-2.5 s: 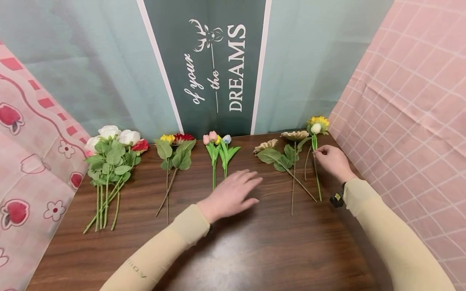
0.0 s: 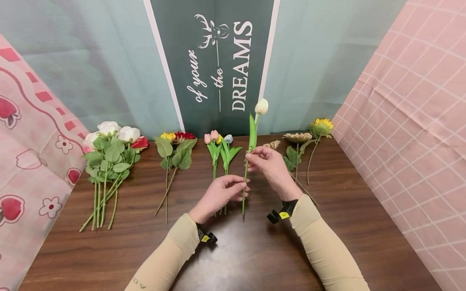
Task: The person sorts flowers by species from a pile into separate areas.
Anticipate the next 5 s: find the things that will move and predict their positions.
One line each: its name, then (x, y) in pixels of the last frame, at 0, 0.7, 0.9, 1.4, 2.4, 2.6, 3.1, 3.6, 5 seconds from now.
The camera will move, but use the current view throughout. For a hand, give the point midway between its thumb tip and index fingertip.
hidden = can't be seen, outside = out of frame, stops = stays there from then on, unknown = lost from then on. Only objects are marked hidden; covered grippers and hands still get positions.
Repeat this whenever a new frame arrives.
white tulip: (250, 150) (229, 151) (225, 160) (218, 163) stops
yellow sunflower: (315, 149) (315, 149) (315, 149) (315, 149) (315, 149) (315, 149) (317, 148) (328, 145) (251, 154)
left hand: (252, 185) (230, 181) (221, 184) (217, 186) (274, 197) (293, 210) (300, 222) (287, 210) (250, 191)
right hand: (252, 155) (252, 158) (251, 159) (250, 162) (320, 147) (325, 149) (319, 155) (329, 148) (254, 157)

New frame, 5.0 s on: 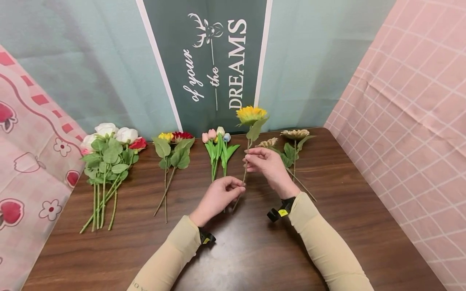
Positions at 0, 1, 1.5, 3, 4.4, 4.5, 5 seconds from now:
yellow sunflower: (248, 152) (186, 158) (173, 162) stops
beige flower with broad leaf: (288, 169) (288, 169) (288, 169) (287, 168) (254, 146) (249, 147) (242, 152)
left hand: (248, 189) (192, 180) (180, 181) (293, 212) (256, 183) (253, 182) (249, 182)
right hand: (251, 154) (220, 171) (206, 187) (294, 167) (259, 152) (254, 154) (248, 158)

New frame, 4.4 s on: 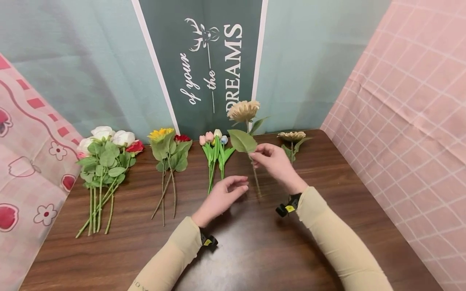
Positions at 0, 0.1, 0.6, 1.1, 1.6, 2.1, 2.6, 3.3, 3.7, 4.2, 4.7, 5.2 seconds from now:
beige flower with broad leaf: (250, 148) (245, 149) (239, 154) (236, 157) (187, 160) (159, 174) (160, 175) stops
left hand: (253, 185) (250, 183) (245, 184) (243, 183) (199, 181) (169, 188) (167, 195) (165, 192) (165, 192) (187, 176) (279, 192) (297, 206)
right hand: (256, 154) (250, 156) (244, 160) (241, 162) (243, 161) (249, 165) (251, 165) (253, 167) (256, 168) (286, 156) (300, 163) (297, 167)

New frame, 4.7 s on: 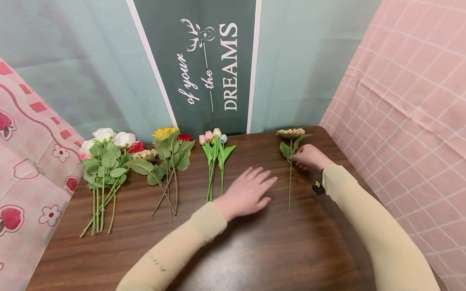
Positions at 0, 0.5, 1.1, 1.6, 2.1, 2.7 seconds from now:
beige flower with flat head: (291, 162) (291, 163) (270, 156) (241, 162) (235, 167) (170, 162)
left hand: (278, 190) (296, 203) (261, 183) (243, 187) (242, 191) (183, 179)
right hand: (299, 161) (296, 164) (273, 152) (245, 160) (239, 164) (229, 166)

